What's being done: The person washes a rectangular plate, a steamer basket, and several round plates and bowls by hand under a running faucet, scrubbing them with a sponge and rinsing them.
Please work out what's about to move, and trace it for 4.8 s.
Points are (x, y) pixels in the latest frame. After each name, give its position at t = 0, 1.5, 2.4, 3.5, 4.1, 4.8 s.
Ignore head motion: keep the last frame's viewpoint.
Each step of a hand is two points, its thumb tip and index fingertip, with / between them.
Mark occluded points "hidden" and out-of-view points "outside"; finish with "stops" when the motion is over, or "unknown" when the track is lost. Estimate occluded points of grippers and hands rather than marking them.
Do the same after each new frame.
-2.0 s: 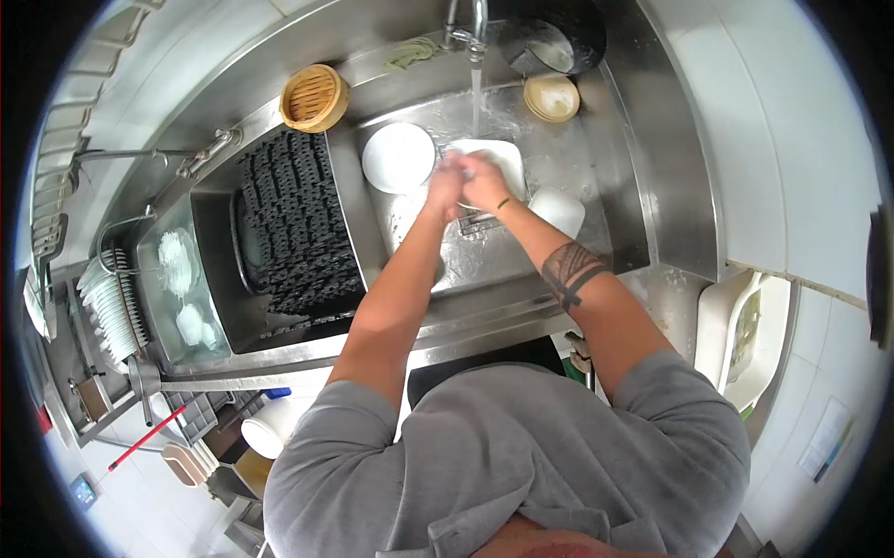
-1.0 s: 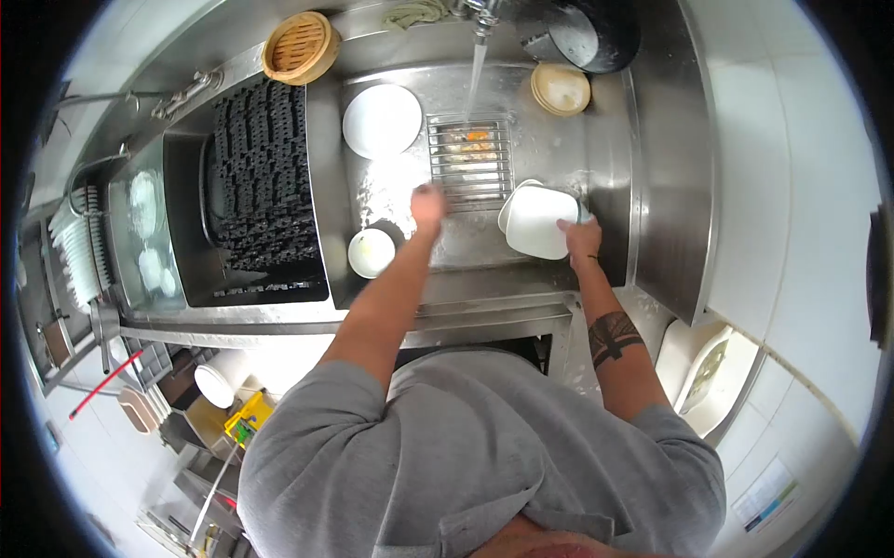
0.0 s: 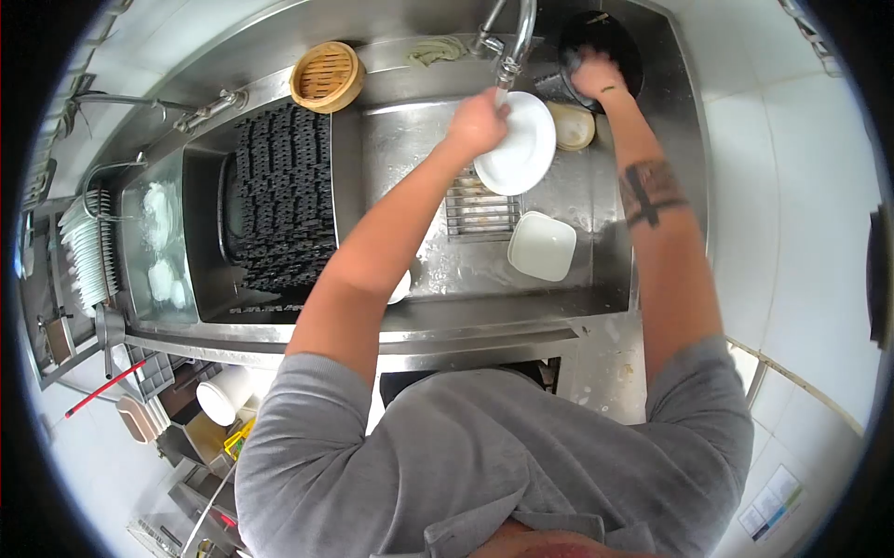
round white plate: (514, 142) (500, 127) (478, 170) (475, 167) (496, 156) (127, 258)
blue-green sponge: (578, 59) (538, 164) hidden hidden hidden hidden
left hand: (499, 112)/(501, 98) (473, 119)/(469, 131) (469, 146)/(466, 148) (472, 153)/(483, 154) (492, 139)/(498, 121) (128, 272)/(117, 258)
right hand: (579, 61)/(583, 51) (554, 139)/(545, 129) (446, 105)/(456, 106) (466, 123)/(476, 129) (522, 120)/(515, 115) (457, 265)/(456, 261)

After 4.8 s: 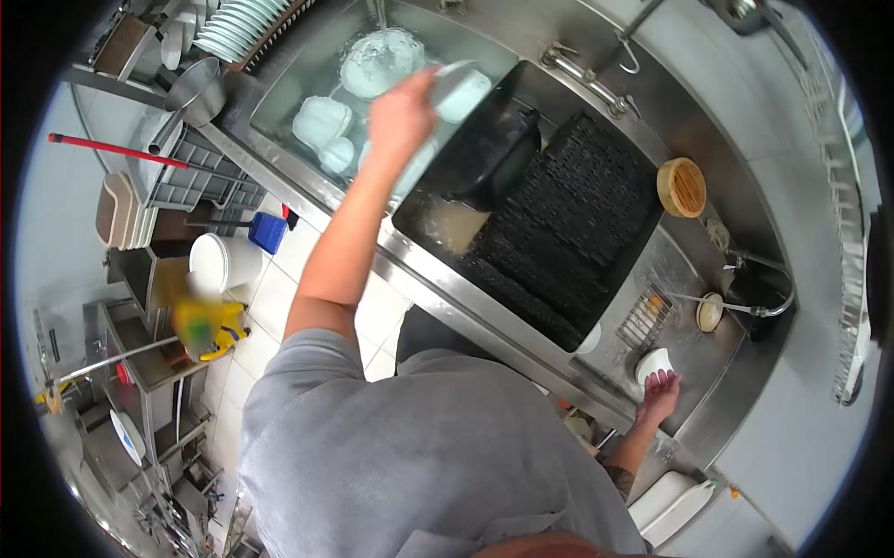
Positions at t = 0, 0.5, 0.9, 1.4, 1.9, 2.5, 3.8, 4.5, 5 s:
white square plate: (654, 367) (654, 367) (654, 367) (653, 370) (686, 322) (697, 308) (694, 335) (375, 94) (337, 112)
white square plate: hidden hidden hidden hidden (686, 322) (705, 294) hidden hidden hidden
round white plate: (447, 84) (398, 154) (394, 159) hidden hidden hidden hidden hidden hidden
left hand: (425, 95)/(437, 66) (392, 143)/(383, 129) (383, 138)/(379, 132) (614, 187)/(616, 172) (699, 309)/(685, 310) (707, 304)/(698, 300) (686, 325)/(705, 320) (347, 88)/(342, 84) (335, 118)/(328, 121)
right hand: (681, 373)/(669, 366) (649, 352)/(636, 349) (643, 401)/(634, 398) (658, 381)/(666, 388) (691, 337)/(682, 334) (724, 317)/(726, 306) (745, 280)/(741, 270) (624, 377)/(618, 371) (592, 362)/(584, 357)

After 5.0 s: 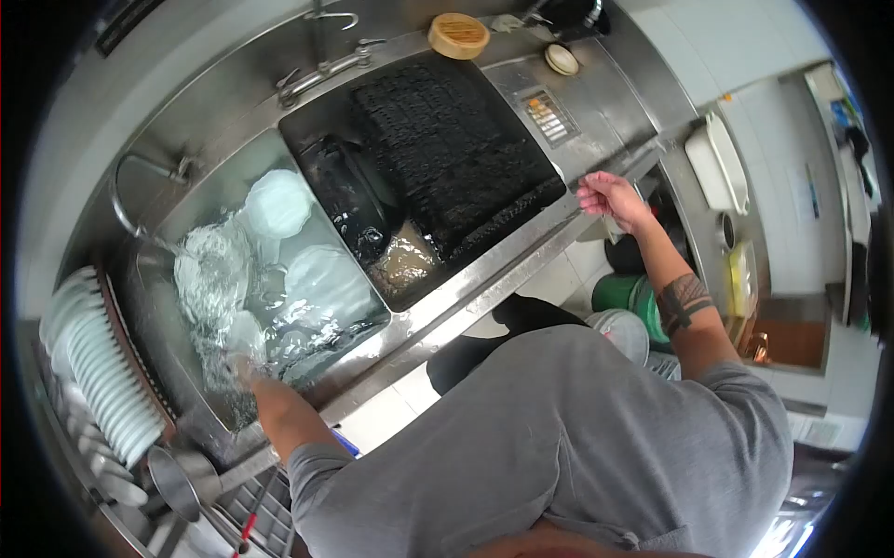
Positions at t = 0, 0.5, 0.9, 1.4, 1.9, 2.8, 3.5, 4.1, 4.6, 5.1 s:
blue-green sponge: hidden hidden hidden hidden hidden (574, 20) (574, 44) (570, 67) (566, 56) (573, 61)
white bowl: (551, 174) (551, 174) (551, 174) (551, 174) (550, 174) (552, 58) (568, 57) (570, 70) (567, 75) (577, 83)
left hand: (252, 343)/(252, 351) (229, 255)/(241, 249) (596, 105)/(583, 86) (576, 158)/(572, 142) (540, 158)/(531, 156) (542, 52)/(535, 46) (550, 46)/(557, 46) (570, 50)/(572, 56) (572, 74)/(570, 76) (570, 68)/(569, 65)
right hand: (592, 172)/(584, 178) (545, 149)/(536, 153) (514, 68)/(501, 70) (621, 137)/(619, 141) (566, 153)/(563, 156) (575, 13)/(572, 6) (572, 45)/(573, 38) (568, 64)/(565, 62) (565, 49)/(558, 53) (578, 61)/(571, 51)

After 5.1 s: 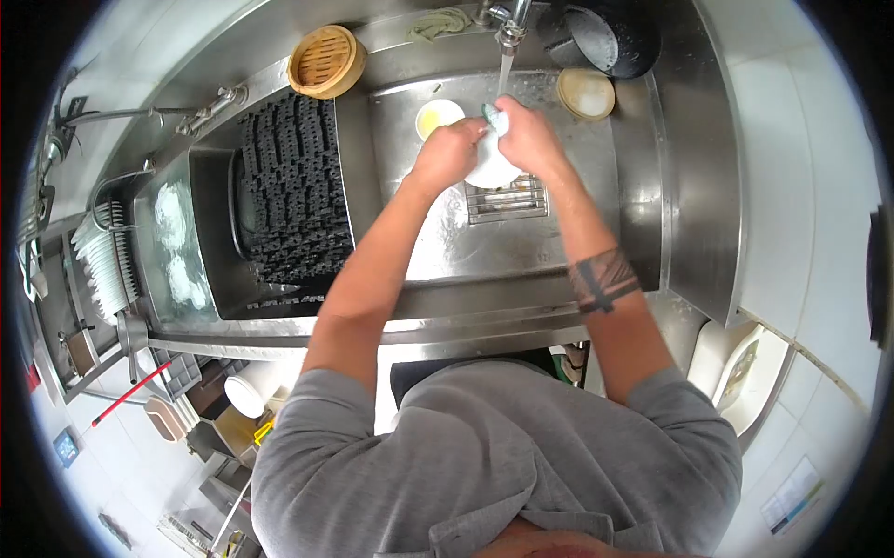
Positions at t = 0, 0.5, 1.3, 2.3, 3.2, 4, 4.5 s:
blue-green sponge: (496, 119) (518, 171) (595, 16) (457, 135) (449, 171) (582, 37) (519, 117)
white bowl: (490, 160) (495, 193) (460, 251) stops
small white bowl: (439, 120) (439, 120) (517, 103) (414, 172) (444, 185) (489, 121) (515, 139)
left hand: (480, 133)/(483, 124) (482, 218)/(465, 224) (524, 121)/(529, 88) (390, 128)/(416, 126) (442, 150)/(458, 148) (503, 134)/(486, 100) (511, 104)/(538, 103)
right hand: (510, 120)/(508, 97) (506, 178)/(522, 156) (596, 18)/(608, 6) (438, 145)/(460, 111) (434, 162)/(458, 178) (587, 40)/(585, 37) (510, 115)/(518, 96)

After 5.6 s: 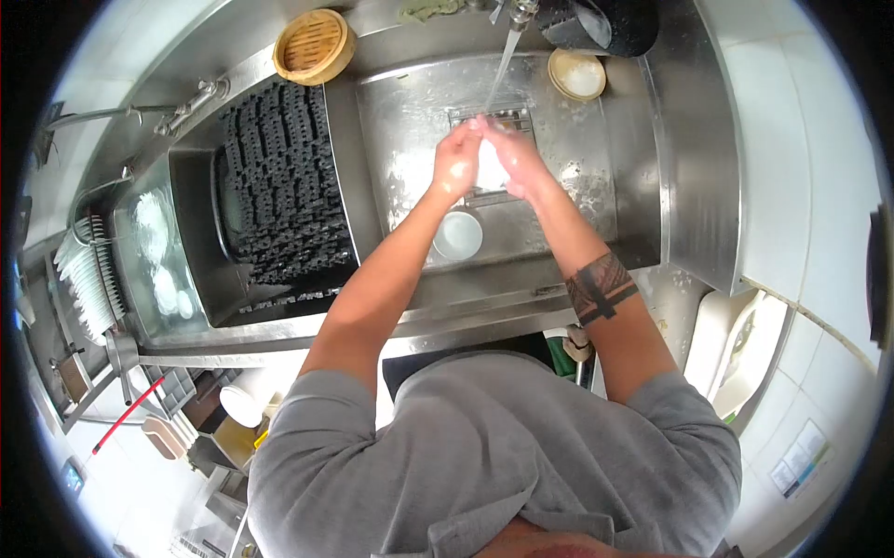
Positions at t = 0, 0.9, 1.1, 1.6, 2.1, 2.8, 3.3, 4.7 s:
white bowl: (457, 236) (459, 238) (508, 186) (464, 56) (476, 58) (533, 71) (464, 26) (155, 300)
small white bowl: (487, 165) (443, 191) (446, 190) (457, 163) (497, 106) (485, 108) (525, 85) hidden
left hand: (479, 120)/(479, 108) (447, 170)/(441, 156) (441, 177)/(434, 161) (450, 157)/(452, 151) (483, 85)/(497, 81) (463, 85)/(483, 78) (513, 65)/(524, 68) (156, 285)/(157, 274)
right hand: (487, 108)/(467, 122) (471, 228)/(477, 223) (524, 178)/(520, 176) (478, 38)/(479, 25) (483, 40)/(485, 34) (546, 78)/(548, 47) (477, 6)/(488, 10) (165, 288)/(157, 272)

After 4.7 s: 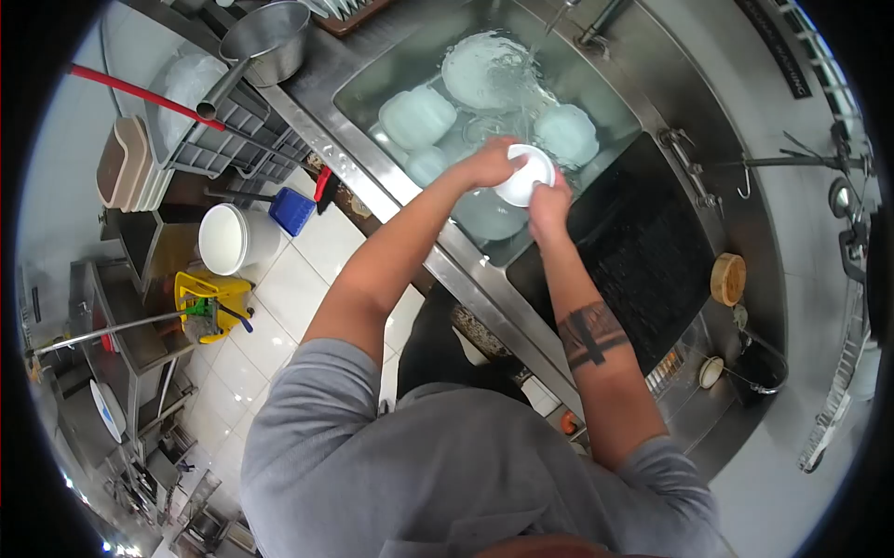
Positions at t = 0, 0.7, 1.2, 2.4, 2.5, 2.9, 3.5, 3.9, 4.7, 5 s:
blue-green sponge: hidden hidden hidden hidden hidden (747, 369) (693, 420) (672, 383) (704, 402) (712, 391)
tan bowl: (711, 371) (711, 371) (711, 371) (682, 329) (664, 306) (650, 303) (654, 314) (660, 309) (674, 357) (683, 358)
tan bowl: hidden hidden hidden (700, 353) (684, 331) (665, 323) (671, 331) stops
left hand: (526, 157)/(515, 138) (449, 111)/(446, 115) (707, 405)/(719, 391) (694, 377)/(717, 351) (689, 361)/(712, 335) (668, 353)/(694, 320) (677, 356)/(689, 330) (675, 353)/(672, 346) (718, 368)/(713, 368) (718, 370)/(718, 380)
right hand: (535, 182)/(540, 154) (502, 177)/(496, 171) (719, 346)/(717, 337) (734, 399)/(737, 395) (757, 406)/(764, 402) (749, 371)/(752, 367) (698, 420)/(702, 408) (677, 381)/(682, 373) (718, 396)/(711, 385) (712, 398)/(710, 386)

